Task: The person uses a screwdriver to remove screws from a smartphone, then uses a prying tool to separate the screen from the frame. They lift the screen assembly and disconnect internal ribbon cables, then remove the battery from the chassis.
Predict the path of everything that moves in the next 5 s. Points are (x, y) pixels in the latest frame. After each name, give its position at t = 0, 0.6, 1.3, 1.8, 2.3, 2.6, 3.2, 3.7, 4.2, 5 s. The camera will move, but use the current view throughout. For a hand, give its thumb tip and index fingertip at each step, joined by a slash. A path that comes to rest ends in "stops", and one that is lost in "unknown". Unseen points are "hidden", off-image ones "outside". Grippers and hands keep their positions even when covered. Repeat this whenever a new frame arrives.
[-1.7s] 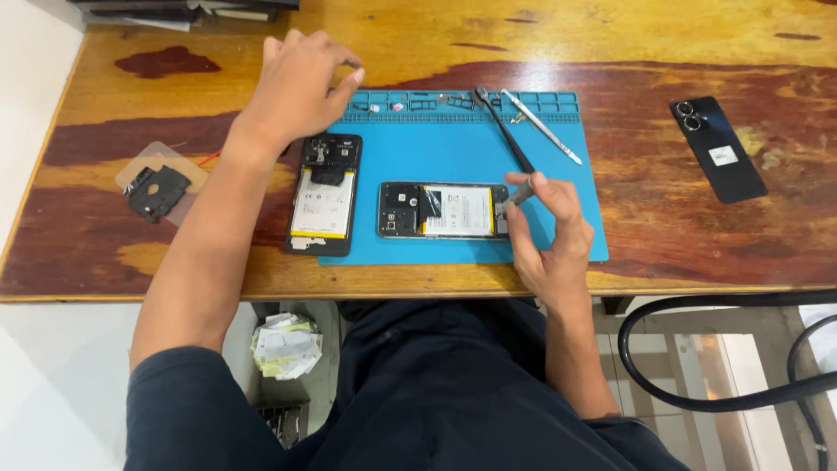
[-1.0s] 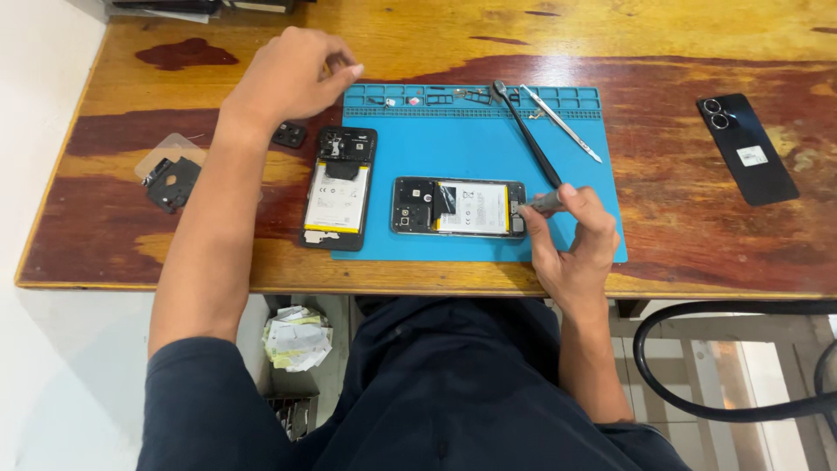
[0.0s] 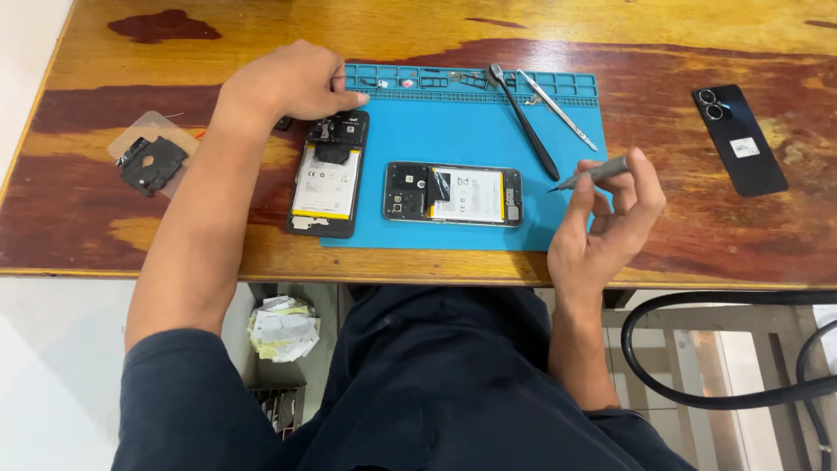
opened silver-edged smartphone: (452, 195) (464, 188) (441, 163) (418, 133) (393, 99) (374, 71) (364, 86) (297, 93) stops
opened black smartphone: (328, 173) (328, 173) (328, 173) (328, 173) (328, 173) (328, 173) (328, 173) (328, 173) (310, 148) (354, 137)
gray precision screwdriver: (596, 173) (594, 174) (580, 209) (580, 207) (575, 186) (572, 187) (561, 184) (575, 175) (565, 175) (535, 185)
left hand: (359, 104)/(328, 96) (435, 222)/(433, 146) (439, 163)/(431, 140) unknown
right hand: (577, 176)/(624, 155) (573, 179)/(625, 160) (571, 207)/(623, 208) (571, 208)/(620, 204) (567, 194)/(613, 173) (557, 193)/(603, 169) (545, 193)/(592, 166) (558, 183)/(613, 152) (548, 182)/(604, 149) (519, 193)/(562, 156)

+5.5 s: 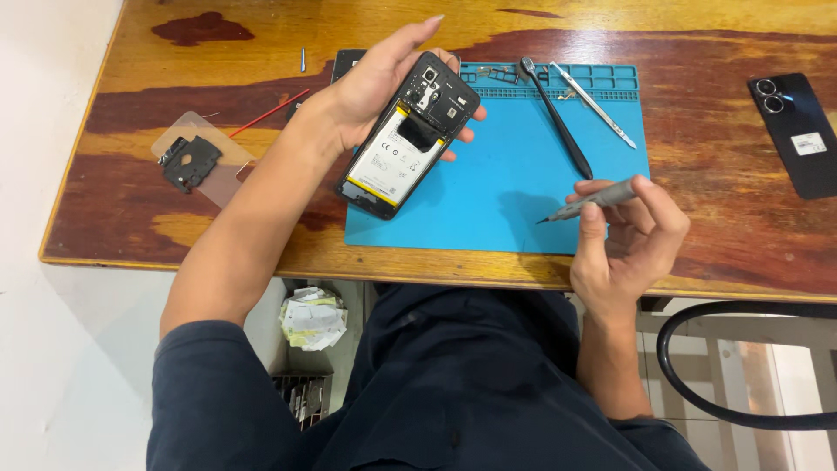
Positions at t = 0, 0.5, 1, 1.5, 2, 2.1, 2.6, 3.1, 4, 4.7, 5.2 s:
opened black smartphone: (409, 135) (424, 166) (436, 193) (446, 171) (463, 179) (464, 182) (438, 132) (422, 118) (446, 124) (427, 140) (436, 156)
gray precision screwdriver: (596, 200) (545, 199) (544, 199) (547, 196) (572, 195) (553, 186) (521, 196) (543, 190) (619, 202) stops
black toothbrush: (557, 118) (557, 118) (557, 118) (557, 118) (557, 118) (557, 118) (557, 118) (557, 118) (557, 118) (476, 154) (461, 166)
left hand: (432, 17)/(454, 76) (484, 80)/(474, 113) (488, 172)/(468, 129) (476, 109)/(472, 91) (488, 139)/(513, 137) (490, 134)/(520, 130) (401, 38)/(457, 32) (385, 20)/(437, 37) (428, 42)/(465, 55) (373, 62)/(448, 72) (381, 80)/(458, 118)
right hand: (585, 199)/(632, 187) (529, 214)/(562, 170) (511, 218)/(545, 175) (512, 207)/(543, 165) (534, 201)/(550, 181) (530, 200)/(547, 180) (515, 208)/(526, 182) (553, 203)/(559, 186) (571, 174)/(587, 151) (523, 173)/(534, 155) (527, 176)/(527, 168)

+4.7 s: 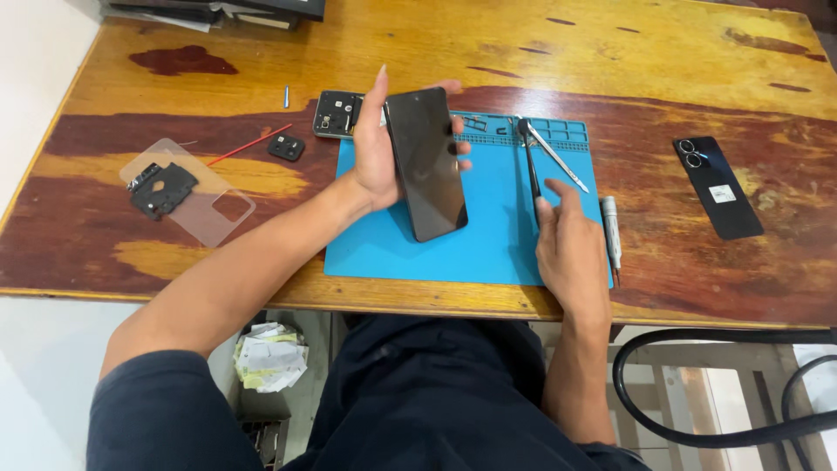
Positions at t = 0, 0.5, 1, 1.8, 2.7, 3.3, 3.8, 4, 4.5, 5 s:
opened black smartphone: (426, 164) (435, 181) (441, 177) (441, 212) (457, 231) (456, 231) (451, 229) (447, 228) (454, 222) (448, 214)
black toothbrush: (532, 177) (515, 192) (505, 195) (481, 222) (490, 221) (494, 222) (495, 210) (470, 232) (505, 199) (490, 208)
left hand: (376, 68)/(460, 87) (384, 90)/(472, 138) (472, 202)/(480, 155) (407, 147)/(475, 200) (437, 157)/(484, 231) (436, 157)/(485, 230) (429, 155)/(475, 231) (423, 149)/(474, 229) (428, 138)/(490, 223) (420, 131)/(512, 172)
right hand: (540, 202)/(549, 183) (544, 206)/(542, 198) (512, 215)/(519, 209) (499, 248)/(502, 257) (504, 245)/(513, 258) (509, 241)/(512, 251) (509, 235)/(512, 247) (491, 252)/(497, 259) (523, 224)/(530, 242) (510, 231)/(513, 241)

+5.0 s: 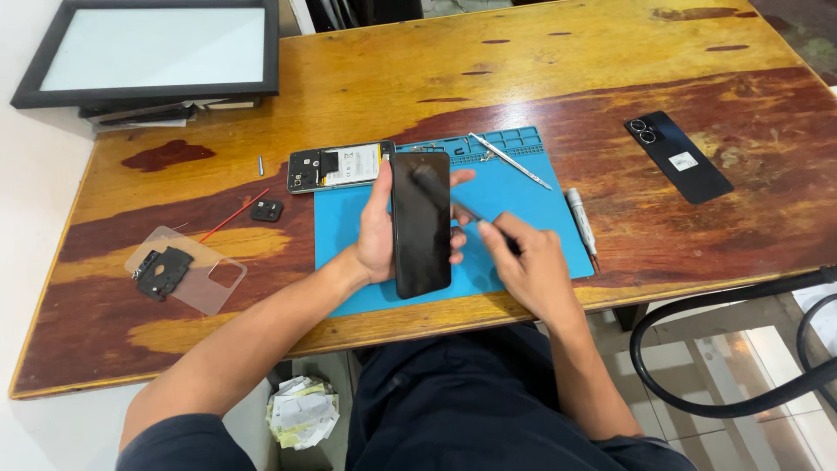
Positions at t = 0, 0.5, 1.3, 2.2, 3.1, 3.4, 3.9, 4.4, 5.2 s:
opened black smartphone: (421, 224) (412, 223) (415, 222) (400, 211) (381, 198) (377, 194) (372, 193) (367, 187) (353, 181)
black toothbrush: (467, 211) (466, 235) (463, 233) (458, 240) (464, 225) (460, 230) (440, 269) (454, 239) (454, 235)
left hand: (376, 154)/(472, 172) (360, 155)/(458, 160) (337, 155)/(453, 159) (333, 145)/(429, 161) (306, 139)/(399, 154) (301, 136)/(394, 150) (297, 136)/(394, 150) (284, 130)/(390, 142) (265, 126)/(367, 127)
right hand: (483, 226)/(490, 236) (471, 238)/(479, 246) (476, 242)/(481, 245) (465, 250)/(480, 260) (473, 238)/(493, 253) (469, 243)/(487, 256) (450, 276)/(471, 279) (464, 250)/(483, 262) (466, 247)/(485, 266)

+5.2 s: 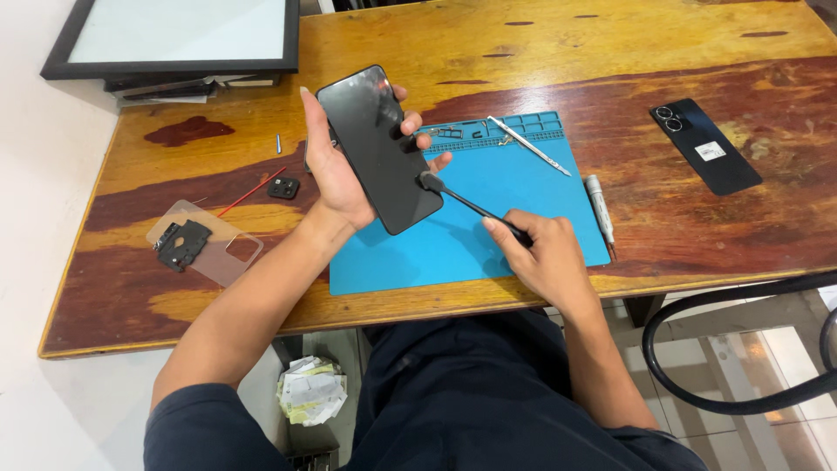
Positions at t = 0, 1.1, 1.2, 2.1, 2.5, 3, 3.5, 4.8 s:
opened black smartphone: (381, 149) (419, 188) (426, 196) (371, 138) (433, 188) (403, 170) (400, 166) (426, 197)
black toothbrush: (476, 209) (490, 201) (496, 193) (475, 217) (490, 189) (469, 208) (470, 207) (484, 191)
left hand: (298, 91)/(397, 95) (377, 109)/(474, 125) (395, 114)/(487, 136) (293, 88)/(386, 59) (389, 116)/(467, 113) (344, 105)/(420, 89) (339, 102)/(418, 88) (399, 116)/(480, 139)
right hand: (488, 221)/(505, 242) (505, 221)/(505, 239) (511, 215)/(509, 233) (492, 231)/(496, 245) (504, 205)/(505, 221) (484, 224)/(490, 239) (483, 224)/(489, 238) (494, 204)/(502, 224)

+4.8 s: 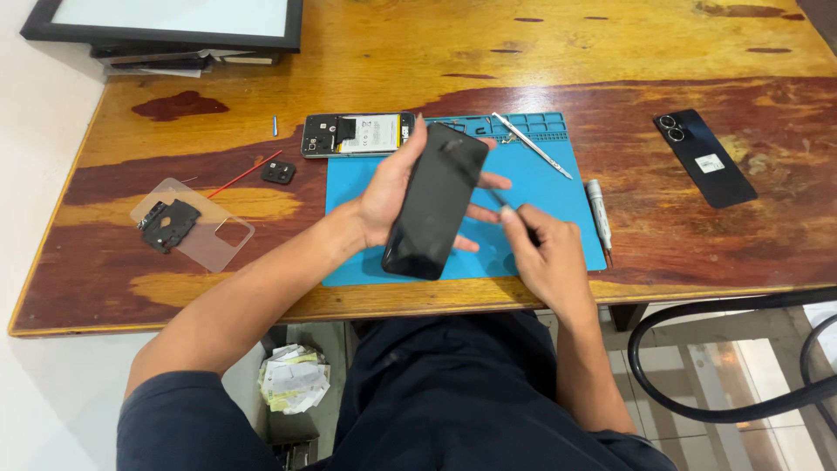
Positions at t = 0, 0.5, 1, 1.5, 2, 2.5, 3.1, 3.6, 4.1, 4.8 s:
opened black smartphone: (435, 200) (429, 209) (435, 214) (434, 219) (433, 218) (431, 212) (383, 181) (391, 165) (365, 158) (376, 153)
black toothbrush: (494, 196) (493, 193) (472, 240) (455, 259) (479, 219) (480, 237) (494, 206) (494, 206) (494, 206) hidden
silver craft knife: (532, 145) (532, 145) (532, 145) (532, 145) (532, 145) (532, 145) (532, 145) (511, 141) (493, 127) (442, 146)
left hand: (414, 113)/(496, 142) (422, 125)/(494, 167) (409, 125)/(500, 169) (404, 130)/(496, 173) (401, 132)/(489, 162) (397, 128)/(481, 149) (379, 183)/(411, 109) (407, 179)/(421, 153) (345, 115)/(399, 141) (344, 98)/(410, 146)
right hand: (505, 211)/(511, 232) (518, 204)/(518, 228) (486, 242)/(493, 252) (481, 258)/(497, 268) (500, 228)/(510, 249) (493, 242)/(500, 252) (528, 205)/(539, 194) (503, 157)/(512, 149) (452, 131)/(458, 124) (416, 149)/(443, 142)

